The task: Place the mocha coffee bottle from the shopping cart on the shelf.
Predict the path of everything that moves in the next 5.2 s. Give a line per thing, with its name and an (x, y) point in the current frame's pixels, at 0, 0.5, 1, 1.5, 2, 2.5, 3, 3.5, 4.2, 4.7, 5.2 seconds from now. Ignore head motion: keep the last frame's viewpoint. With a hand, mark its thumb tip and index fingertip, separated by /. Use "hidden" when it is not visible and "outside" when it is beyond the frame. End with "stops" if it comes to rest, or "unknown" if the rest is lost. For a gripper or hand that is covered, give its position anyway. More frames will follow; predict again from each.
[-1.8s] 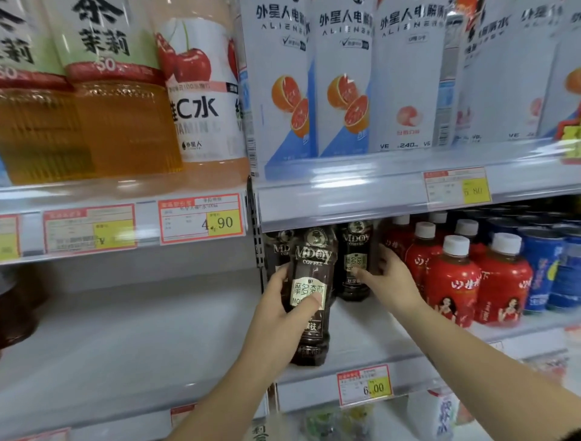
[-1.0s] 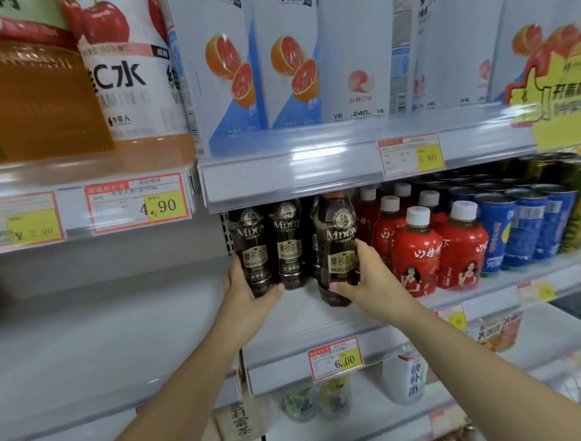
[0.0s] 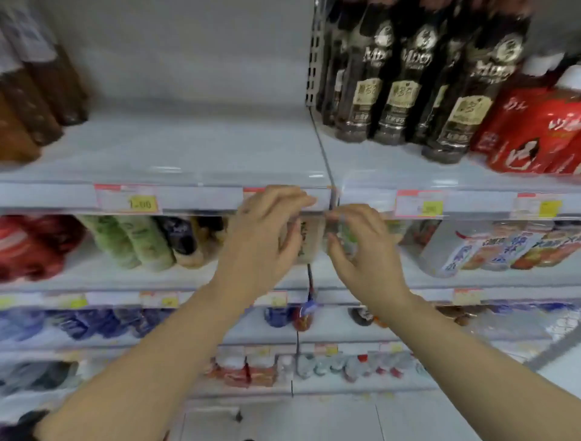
dark MDOY mocha coffee bottle: hidden outside outside outside (28, 440) (111, 275) (341, 47) (363, 81) (355, 99) (353, 107) (354, 107)
dark MDOY mocha coffee bottle: hidden outside outside outside outside (43, 367) (511, 20) (462, 71) (448, 76) stops
left hand: (296, 218)/(310, 194) outside outside outside outside (71, 224)/(3, 166) outside outside (405, 33)/outside (384, 141)/(351, 105) (383, 135)/(346, 106)
right hand: (332, 231)/(325, 214) (92, 410)/(98, 400) outside outside (39, 420)/(42, 391) (144, 349)/(150, 280) (398, 118)/(431, 25) (409, 94)/(429, 62) (410, 122)/(447, 75) (399, 134)/(443, 87) (402, 135)/(445, 85)

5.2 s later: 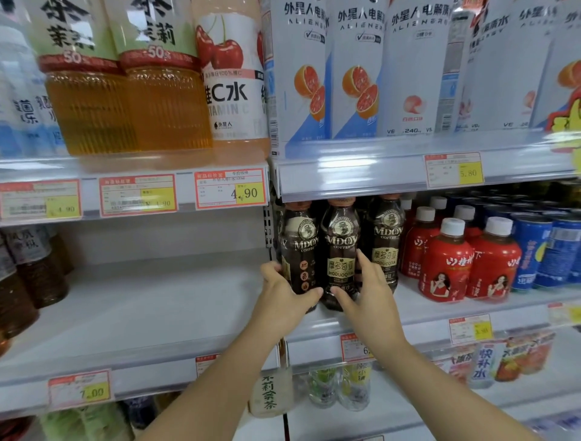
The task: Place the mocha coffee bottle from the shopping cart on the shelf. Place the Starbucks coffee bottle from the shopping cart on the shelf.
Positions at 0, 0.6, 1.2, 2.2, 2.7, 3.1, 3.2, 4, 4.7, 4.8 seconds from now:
left hand: (318, 286)/(285, 265) (324, 293)/(296, 269) (326, 300)/(300, 255) outside outside outside outside outside outside outside
right hand: (333, 284)/(356, 243) (336, 283)/(358, 244) (341, 292)/(346, 259) outside outside outside outside outside outside outside

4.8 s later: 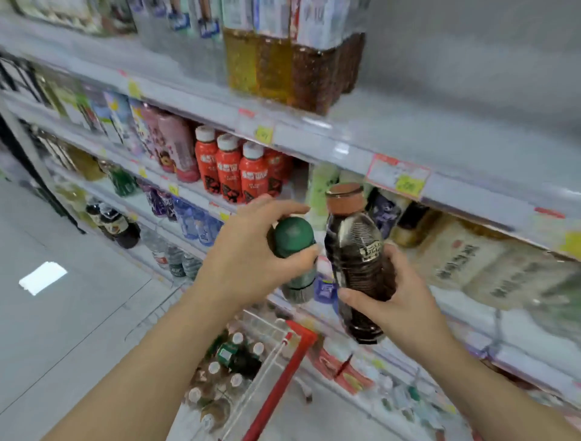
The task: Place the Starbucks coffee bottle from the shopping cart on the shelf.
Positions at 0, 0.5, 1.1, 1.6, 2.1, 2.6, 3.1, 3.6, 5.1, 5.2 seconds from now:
dark MDOY mocha coffee bottle: (358, 264) outside outside outside outside stops
green-capped Starbucks coffee bottle: (296, 257) hidden hidden outside outside outside outside hidden hidden hidden
green-capped Starbucks coffee bottle: (235, 357) (235, 357) (235, 357) (235, 357) (235, 357) (235, 357) (235, 357) (235, 357) (191, 343) (180, 350)

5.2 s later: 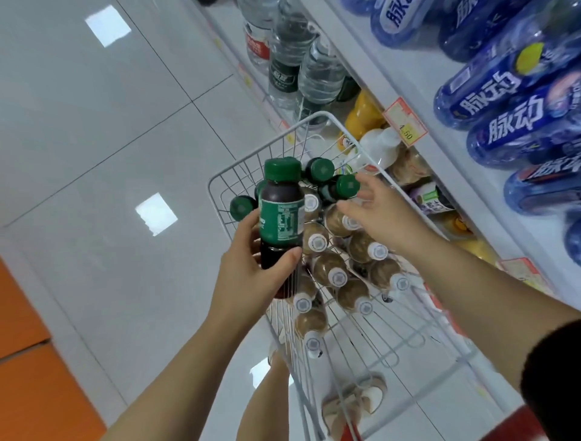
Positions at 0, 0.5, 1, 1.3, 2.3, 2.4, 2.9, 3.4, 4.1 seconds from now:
green-capped Starbucks coffee bottle: (281, 225) (268, 230) (540, 256) hidden hidden hidden hidden hidden hidden
green-capped Starbucks coffee bottle: (341, 188) (338, 188) outside hidden hidden hidden hidden hidden hidden
left hand: (302, 252)/(276, 204) (289, 252)/(260, 211) (568, 315)/(519, 201) unknown
right hand: (332, 200)/(350, 169) (338, 185)/(348, 167) unknown

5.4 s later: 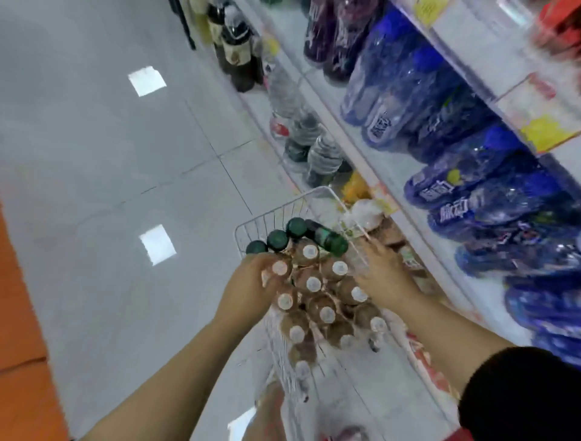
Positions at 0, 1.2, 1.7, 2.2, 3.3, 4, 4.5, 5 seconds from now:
green-capped Starbucks coffee bottle: (257, 249) (253, 250) (272, 251) hidden hidden hidden hidden hidden
left hand: (276, 271)/(280, 256) (261, 262)/(260, 225) (285, 258)/(282, 221) unknown
right hand: (352, 267)/(357, 233) (326, 253)/(331, 233) (330, 236)/(334, 217) unknown

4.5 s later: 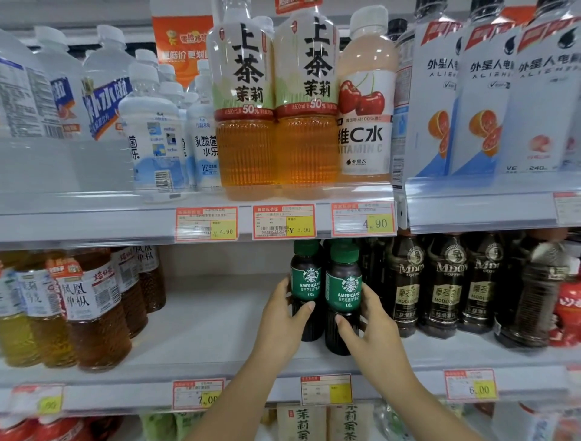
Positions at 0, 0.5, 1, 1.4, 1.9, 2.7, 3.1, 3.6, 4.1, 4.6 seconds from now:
green-capped Starbucks coffee bottle: (307, 289) (308, 284) (293, 290) (293, 290) (293, 290) (293, 290) (293, 290) (293, 290) (293, 290) hidden
green-capped Starbucks coffee bottle: (343, 296) (341, 294) (342, 281) stops
green-capped Starbucks coffee bottle: outside outside outside outside outside hidden hidden outside outside (238, 412)
green-capped Starbucks coffee bottle: outside outside outside outside outside outside outside outside (267, 389) (309, 303)
left hand: (312, 301)/(302, 273) (313, 294)/(302, 266) (240, 365)/(245, 340) outside outside outside outside outside (220, 421)/(222, 373) (259, 342)/(256, 338)
right hand: (336, 316)/(349, 275) (333, 312)/(346, 273) (268, 379)/(258, 365) outside outside outside outside outside outside/(251, 385) (292, 320)/(316, 271)

